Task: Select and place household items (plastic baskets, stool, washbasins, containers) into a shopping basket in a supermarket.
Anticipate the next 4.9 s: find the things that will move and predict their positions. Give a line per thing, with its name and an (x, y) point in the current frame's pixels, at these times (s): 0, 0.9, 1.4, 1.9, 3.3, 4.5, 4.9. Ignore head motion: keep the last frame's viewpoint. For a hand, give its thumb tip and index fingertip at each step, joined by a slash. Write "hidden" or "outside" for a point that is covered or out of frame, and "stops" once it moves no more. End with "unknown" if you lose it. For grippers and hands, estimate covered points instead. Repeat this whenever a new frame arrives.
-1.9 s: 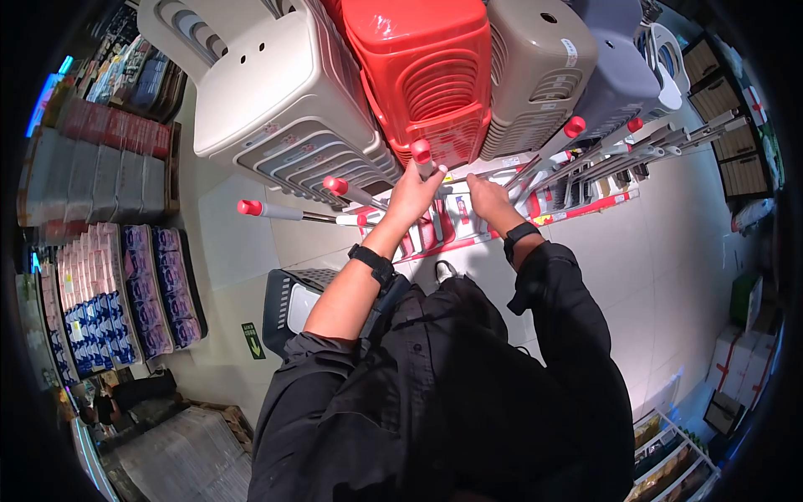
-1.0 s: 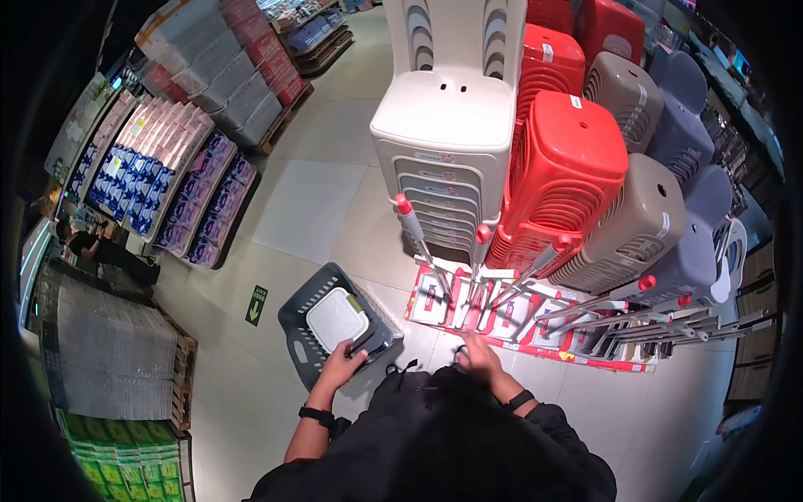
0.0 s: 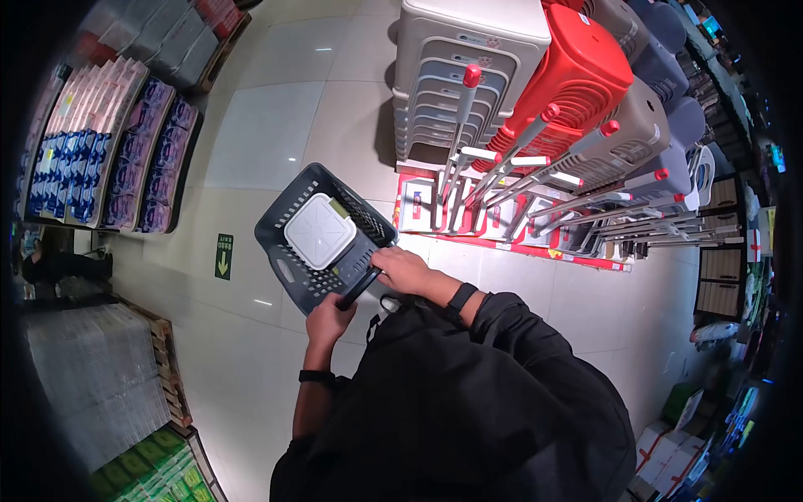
dark gray wheeled shopping basket: (325, 238) (305, 197) (298, 190) (301, 176) (299, 119) (325, 72) (333, 65)
left hand: (354, 302)/(342, 301) (312, 254)/(302, 253) (302, 246)/(292, 242) (290, 241)/(282, 236) (280, 152)/(277, 123) (295, 81)/(301, 78) (305, 68)/(310, 66)
right hand: (380, 274)/(377, 262) (341, 234)/(341, 221) (332, 231)/(333, 219) (322, 227)/(323, 214) (313, 147)/(318, 134) (325, 83)/(331, 76) (334, 68)/(341, 62)

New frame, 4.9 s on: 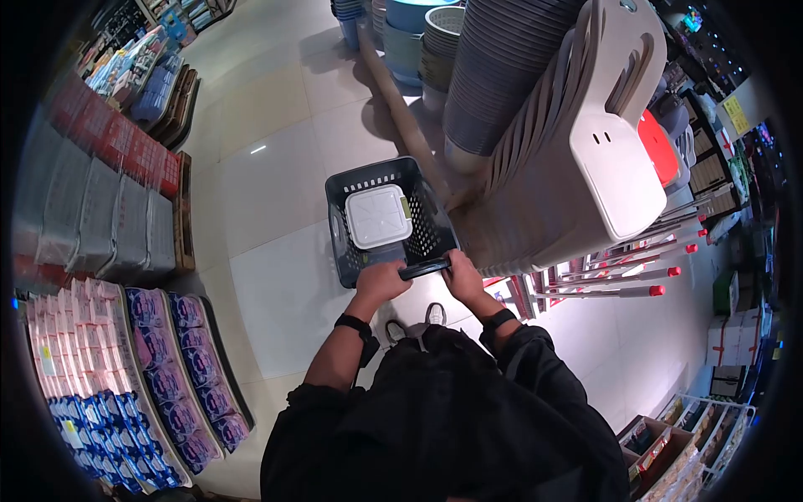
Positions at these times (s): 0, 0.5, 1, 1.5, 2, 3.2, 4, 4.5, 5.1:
dark gray wheeled shopping basket: (389, 222) (373, 201) (364, 186) (364, 177) stops
left hand: (409, 282)/(401, 266) (398, 243)/(388, 230) (388, 214)/(378, 207) (419, 162)/(418, 149) (510, 73)/(519, 83) (455, 129)/(465, 134) (484, 91)/(494, 100) (399, 163)/(388, 148) (368, 189)/(360, 186)
right hand: (443, 265)/(447, 254) (430, 226)/(434, 217) (417, 202)/(420, 192) (508, 201)/(519, 198) (650, 246)/(653, 246) (646, 241)/(642, 242) (563, 270)/(556, 266) (492, 202)/(491, 202) (401, 184)/(397, 157)

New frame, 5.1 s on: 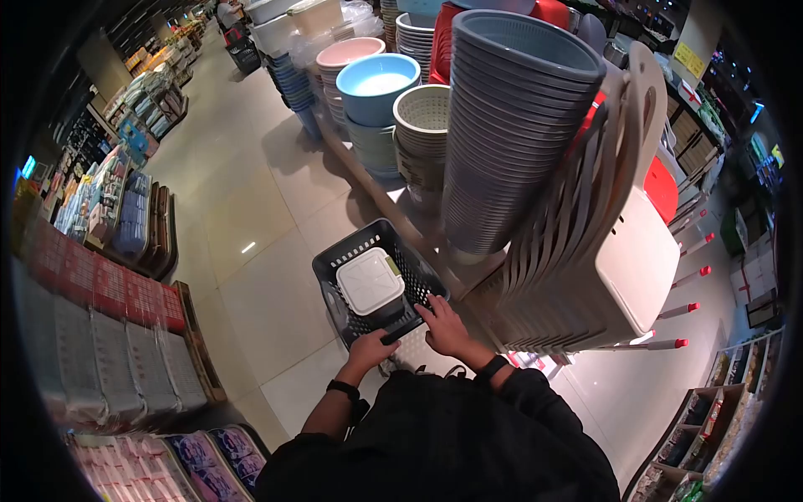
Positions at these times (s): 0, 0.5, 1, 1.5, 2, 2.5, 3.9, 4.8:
dark gray wheeled shopping basket: (378, 284) (378, 271) (365, 254) (354, 245) (353, 233) (350, 228) (331, 209) (342, 236)
left hand: (400, 341)/(388, 334) (391, 314)/(381, 314) (375, 281)/(366, 281) (361, 259)/(350, 261) (353, 235)/(345, 239) (343, 223)/(337, 227) (316, 186)/(309, 191) (338, 85)/(340, 91)
right hand: (431, 328)/(419, 303) (417, 297)/(414, 283) (398, 265)/(395, 251) (383, 242)/(380, 229) (373, 219)/(371, 206) (363, 211)/(362, 196) (333, 171)/(333, 162) (405, 74)/(430, 61)

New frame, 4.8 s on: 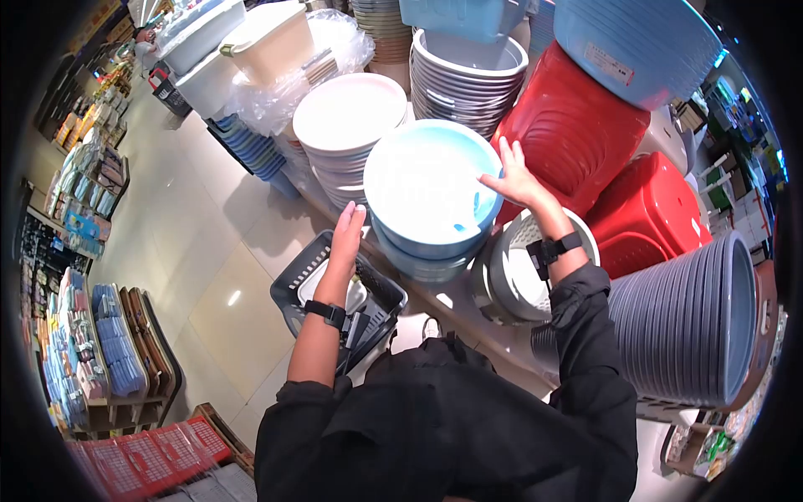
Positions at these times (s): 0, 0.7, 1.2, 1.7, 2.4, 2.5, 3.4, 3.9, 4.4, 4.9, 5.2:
dark gray wheeled shopping basket: (345, 301) (345, 301) (345, 301) (345, 301) (345, 301) (345, 301) (345, 301) (345, 301) (345, 301) (307, 285) (296, 266)
light blue plastic washbasin: (433, 183) (434, 179) (388, 149) (303, 270) (317, 286) (318, 287) (316, 286) (315, 285) (245, 255) stops
left hand: (360, 204)/(354, 200) (370, 192)/(372, 193) (317, 201)/(309, 197) (271, 303)/(269, 300) (295, 339)/(289, 345) (304, 345)/(299, 351) (334, 338)/(339, 341) (335, 333)/(339, 340) (347, 354)/(359, 351) (342, 337)/(347, 353) (315, 301)/(325, 319)
right hand: (480, 176)/(506, 136) (488, 152)/(497, 154) (463, 120)/(472, 118) (346, 221)/(359, 210) (361, 271)/(369, 267) (361, 274)/(370, 270) (369, 287)/(374, 286) (371, 289)/(379, 284) (348, 294)/(349, 280) (361, 290)/(363, 295) (336, 262)/(339, 269)

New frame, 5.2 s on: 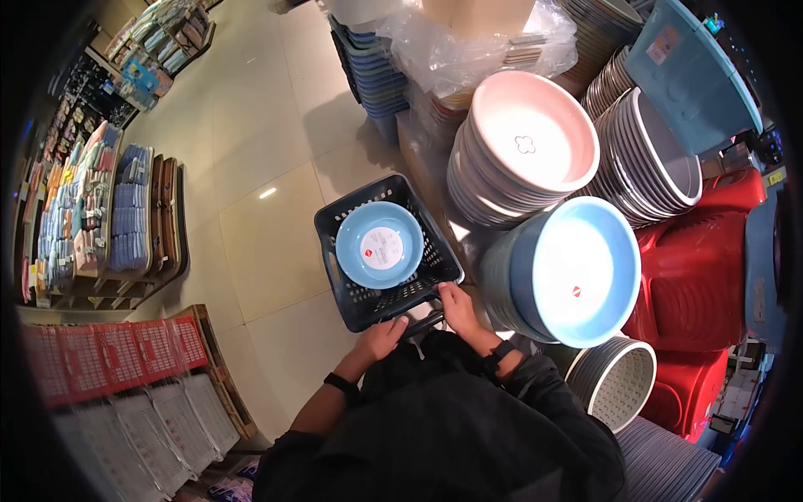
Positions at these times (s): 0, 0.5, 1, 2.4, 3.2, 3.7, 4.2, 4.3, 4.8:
dark gray wheeled shopping basket: (386, 254) (361, 223) (349, 202) (362, 215) stops
pink washbasin with flower print: (534, 132) (534, 132) (534, 132) (553, 110) (357, 89) (324, 160) (330, 164) stops
left hand: (403, 316)/(400, 332) (373, 251)/(377, 277) (356, 227)/(356, 242) (485, 102)/(477, 108) (301, 142)/(304, 143) (294, 199)/(293, 205) (312, 219)/(303, 220) (314, 216)/(303, 216) (333, 226)/(329, 234)
right hand: (442, 281)/(437, 285) (408, 217)/(406, 222) (392, 194)/(398, 194) (612, 128)/(617, 137) (453, 82)/(455, 91) (385, 143)/(390, 149) (381, 162)/(387, 164) (381, 164)/(389, 162) (382, 175)/(385, 171)

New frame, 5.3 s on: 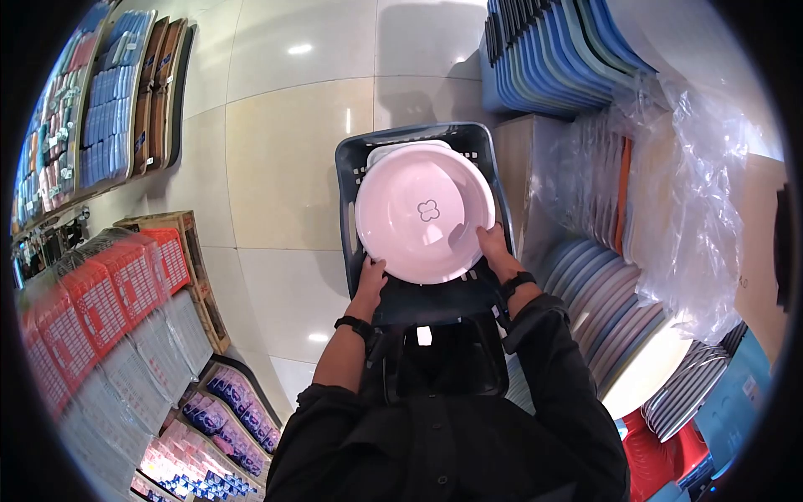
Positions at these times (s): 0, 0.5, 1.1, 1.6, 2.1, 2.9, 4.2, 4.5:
dark gray wheeled shopping basket: (424, 228) (424, 228) (432, 233) (436, 208) (426, 158) (406, 62) outside outside
pink washbasin with flower print: (425, 213) (450, 264) stops
left hand: (384, 255)/(378, 248) (390, 280)/(386, 266) (425, 385)/(422, 371) (448, 369)/(433, 348) (443, 313)/(425, 283) (422, 167)/(405, 145) (406, 4)/(386, 5) outside
right hand: (476, 223)/(481, 218) (493, 281)/(498, 266) (497, 365)/(493, 351) (507, 332)/(500, 328) (511, 256)/(500, 251) (507, 108)/(497, 121) (582, 189)/(570, 177) (695, 356)/(695, 342)

